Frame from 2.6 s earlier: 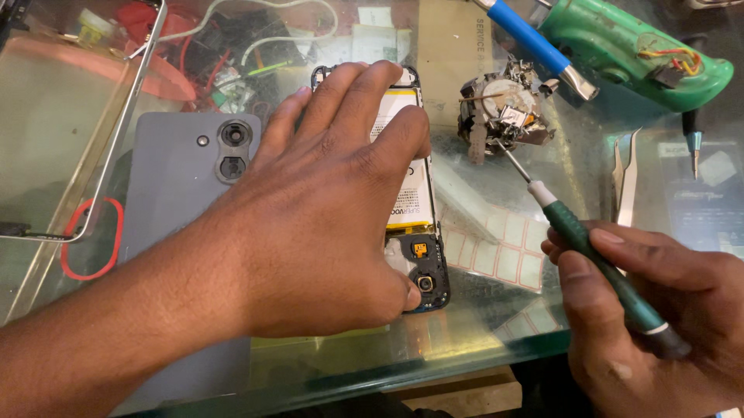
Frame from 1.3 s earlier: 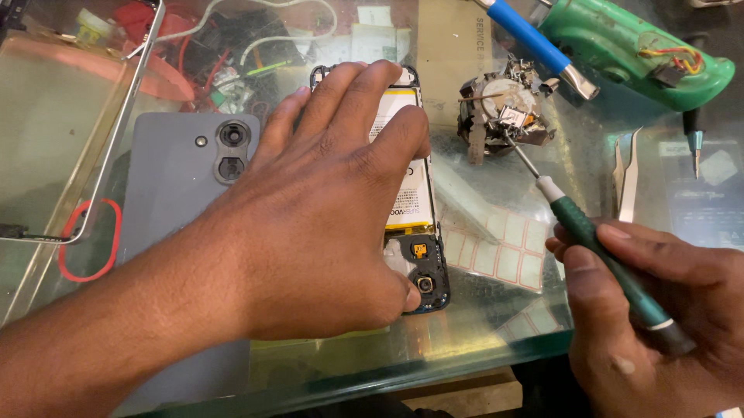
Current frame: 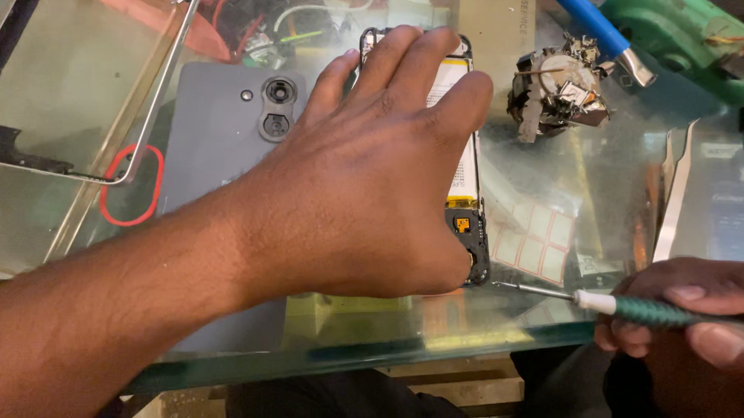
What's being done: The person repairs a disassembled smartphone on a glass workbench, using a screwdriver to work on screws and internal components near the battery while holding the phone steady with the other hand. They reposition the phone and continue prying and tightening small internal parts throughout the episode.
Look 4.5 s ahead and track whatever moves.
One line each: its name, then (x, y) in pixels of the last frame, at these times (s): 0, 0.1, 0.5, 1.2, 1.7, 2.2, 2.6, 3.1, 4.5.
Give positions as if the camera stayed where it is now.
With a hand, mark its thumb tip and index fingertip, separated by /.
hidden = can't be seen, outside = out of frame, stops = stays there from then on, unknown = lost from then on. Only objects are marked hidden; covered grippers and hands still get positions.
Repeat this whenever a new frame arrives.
green-handled precision screwdriver: (645, 311) (636, 306) (636, 297) (643, 300) (638, 299) (639, 303) (633, 312) (722, 209) (642, 237)
left hand: (422, 252)/(464, 88) (426, 252)/(467, 83) (435, 244)/(470, 73) (435, 242)/(470, 75) (440, 247)/(473, 73) (442, 246)/(476, 70) (441, 248)/(475, 73) (438, 243)/(473, 68) (453, 226)/(482, 58)
right hand: (676, 321)/(640, 303) (655, 310)/(612, 321) (646, 290)/(614, 333) (653, 315)/(621, 306) (668, 314)/(641, 303) (657, 300)/(640, 302) (658, 315)/(655, 307) (716, 287)/(673, 275) (689, 252)/(620, 239)

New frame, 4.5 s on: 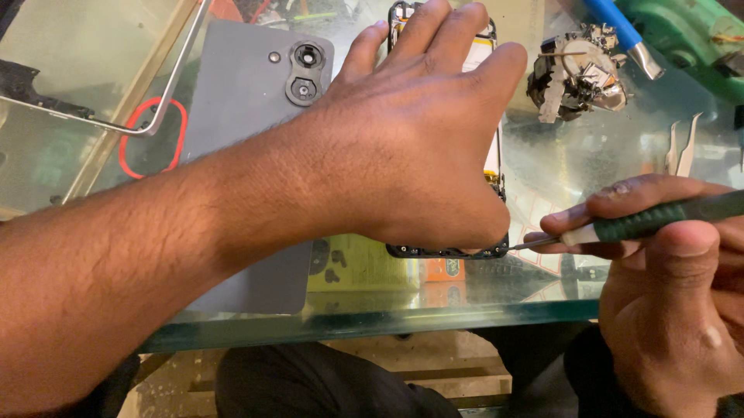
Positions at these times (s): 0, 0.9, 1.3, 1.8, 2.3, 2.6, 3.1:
green-handled precision screwdriver: (645, 222) (629, 226) (632, 233) (650, 220) (652, 224) (650, 236) (650, 208)
left hand: (460, 211)/(498, 45) (471, 218)/(502, 36) (463, 217)/(496, 46) (473, 222)/(494, 52) (471, 222)/(497, 52) (465, 219)/(498, 52) (453, 240)/(484, 89)
right hand: (692, 234)/(622, 226) (555, 226)/(565, 202) (552, 248)/(564, 209) (527, 216)/(566, 196) (553, 228)/(554, 204) (544, 233)/(573, 218) (561, 230)/(550, 220)

